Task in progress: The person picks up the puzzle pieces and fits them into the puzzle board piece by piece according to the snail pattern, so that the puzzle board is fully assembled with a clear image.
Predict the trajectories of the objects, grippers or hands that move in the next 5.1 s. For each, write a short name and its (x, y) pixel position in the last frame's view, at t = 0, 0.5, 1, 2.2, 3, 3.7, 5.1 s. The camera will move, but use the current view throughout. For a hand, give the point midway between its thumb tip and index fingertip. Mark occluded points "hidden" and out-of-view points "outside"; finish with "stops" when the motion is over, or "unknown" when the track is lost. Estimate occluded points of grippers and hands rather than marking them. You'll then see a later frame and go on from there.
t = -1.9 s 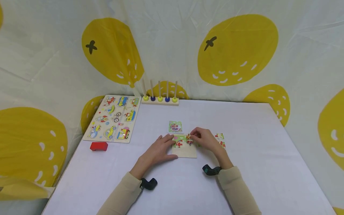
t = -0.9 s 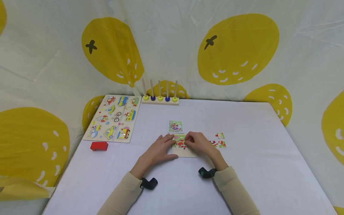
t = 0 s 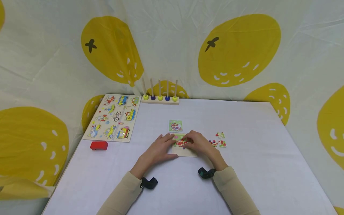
pale green edge puzzle piece with red tabs: (220, 135) (220, 135) (220, 135) (220, 135) (220, 135) (219, 135) (212, 132)
right hand: (186, 144) (186, 144) (186, 144) (207, 131) (222, 131) (226, 135) (220, 132)

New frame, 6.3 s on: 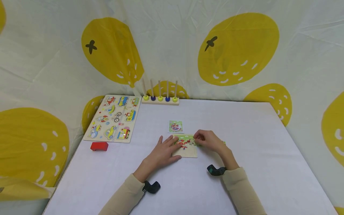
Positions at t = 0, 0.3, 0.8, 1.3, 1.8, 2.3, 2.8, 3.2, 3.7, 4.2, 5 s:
right hand: (199, 141) (197, 142) (194, 144) (193, 146) (192, 146) (192, 146) (192, 146) (199, 142) (206, 142) (205, 142) (206, 139)

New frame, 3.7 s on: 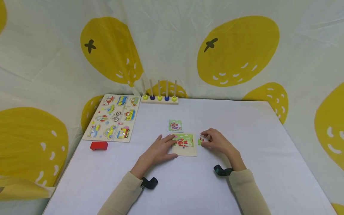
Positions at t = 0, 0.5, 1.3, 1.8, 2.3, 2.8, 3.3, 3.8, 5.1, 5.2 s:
green corner puzzle piece: (200, 142) (200, 142) (200, 140) (193, 138) (184, 140) (179, 146) (177, 148) stops
right hand: (205, 140) (204, 141) (205, 138) (198, 136) (190, 139) (183, 144) (181, 146) (181, 147) (188, 143) (191, 142)

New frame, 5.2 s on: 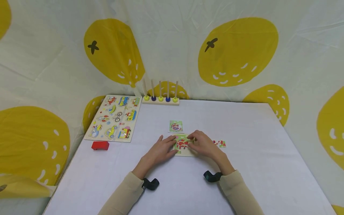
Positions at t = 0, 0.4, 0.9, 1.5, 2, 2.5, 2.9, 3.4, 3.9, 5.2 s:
red and purple striped puzzle piece: (215, 142) (214, 142) (214, 142) (213, 142) (213, 142) (211, 142) (205, 141) (196, 143) (188, 147) (184, 150)
right hand: (192, 143) (201, 140) (211, 138) (216, 143) (216, 144) (215, 141) (211, 140) (202, 142) (195, 146) (189, 149)

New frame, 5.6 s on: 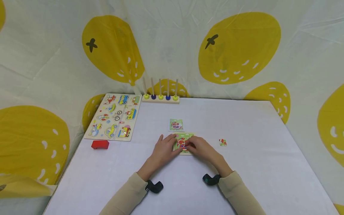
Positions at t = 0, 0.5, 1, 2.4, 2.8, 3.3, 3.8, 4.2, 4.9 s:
green and red corner puzzle piece: (223, 142) (223, 142) hidden (221, 141) (222, 142) (221, 142) (213, 142) (204, 142) (193, 148)
right hand: (189, 148) (192, 145) (206, 140) (225, 142) (225, 143) (226, 140) (218, 140) (209, 141) (197, 147)

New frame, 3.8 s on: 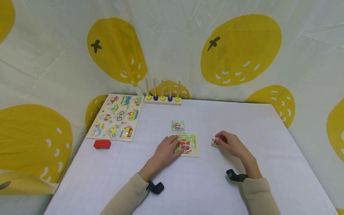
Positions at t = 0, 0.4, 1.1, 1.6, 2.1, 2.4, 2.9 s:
green and red corner puzzle piece: (215, 143) (206, 143) (195, 148) (193, 150) (192, 150) (192, 150) hidden
right hand: (220, 140) (211, 141) (199, 147) (196, 149) stops

